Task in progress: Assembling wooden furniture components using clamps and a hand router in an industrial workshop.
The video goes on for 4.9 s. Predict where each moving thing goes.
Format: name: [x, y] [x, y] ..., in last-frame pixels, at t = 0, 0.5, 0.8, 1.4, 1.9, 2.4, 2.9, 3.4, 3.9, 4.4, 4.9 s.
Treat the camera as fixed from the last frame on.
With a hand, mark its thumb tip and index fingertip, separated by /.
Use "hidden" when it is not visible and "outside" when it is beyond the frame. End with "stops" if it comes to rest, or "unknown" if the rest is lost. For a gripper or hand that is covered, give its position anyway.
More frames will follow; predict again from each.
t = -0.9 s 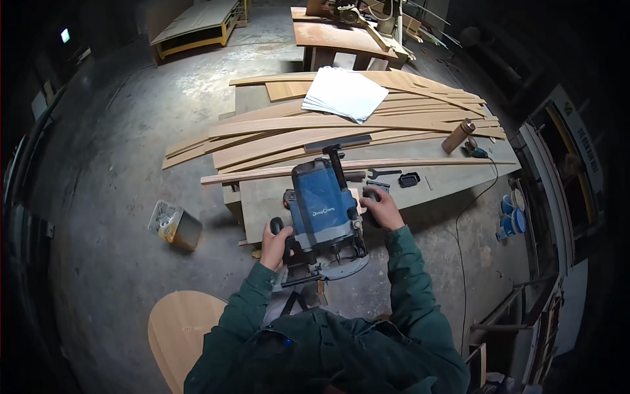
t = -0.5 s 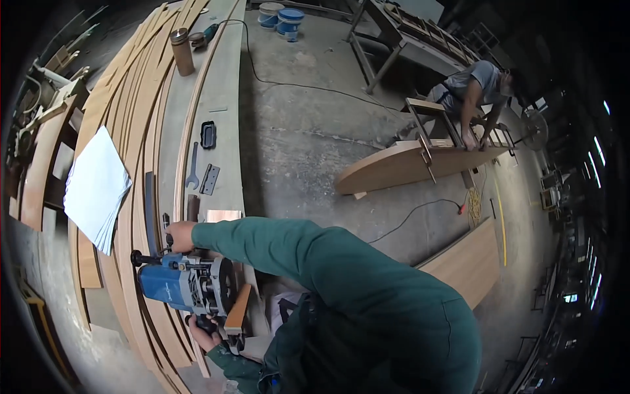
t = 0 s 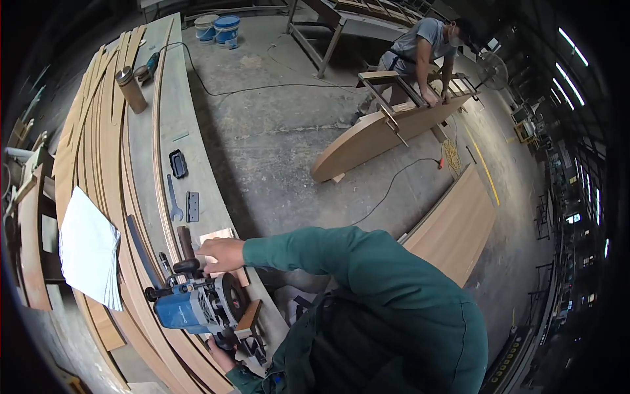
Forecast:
metal C-clamp: [392, 124] [392, 124] [392, 124] [392, 124] [381, 121] [390, 116] [391, 115] [390, 111] [387, 106] [389, 114] [390, 115]
left hand: [208, 339]/[217, 337] [176, 345]/[162, 356] [267, 229]/[250, 223] [350, 161]/[345, 155] [365, 117]/[357, 111] [369, 111]/[368, 118] [370, 109]/[368, 118] [375, 114]/[372, 121] [379, 116]/[376, 118] [375, 120]/[372, 123] [371, 122]/[365, 123]
right hand: [211, 272]/[201, 257] [367, 264]/[363, 262] [371, 240]/[369, 238] [395, 167]/[384, 170] [396, 160]/[392, 163] [393, 162]/[386, 165] [398, 157]/[391, 159] [405, 165]/[398, 163] [400, 167]/[395, 172] [388, 176]/[392, 175] [400, 163]/[400, 165]

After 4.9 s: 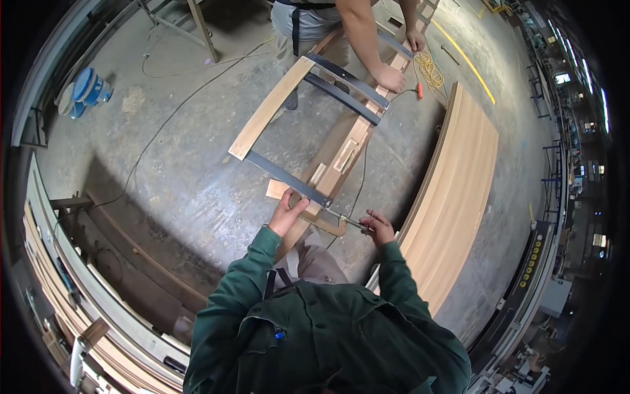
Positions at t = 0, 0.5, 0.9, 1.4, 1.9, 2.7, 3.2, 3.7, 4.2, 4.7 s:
metal C-clamp: [328, 225] [321, 224] [315, 219] [307, 237] [348, 259] hidden hidden hidden hidden hidden
left hand: [305, 199]/[298, 190] [298, 203]/[293, 188] [291, 197]/[297, 194] [288, 204]/[295, 199] [300, 221]/[296, 196] [309, 196]/[306, 165] [398, 171]/[400, 154] [446, 101]/[447, 97] [462, 64]/[463, 62] [454, 23]/[454, 20]
right hand: [368, 220]/[370, 210] [367, 239]/[365, 234] [347, 222]/[345, 220] [333, 244]/[335, 239] [350, 279]/[352, 277] [362, 288]/[362, 286] [383, 237]/[382, 236] [425, 182]/[421, 184] [448, 121]/[445, 123] [453, 74]/[451, 78]

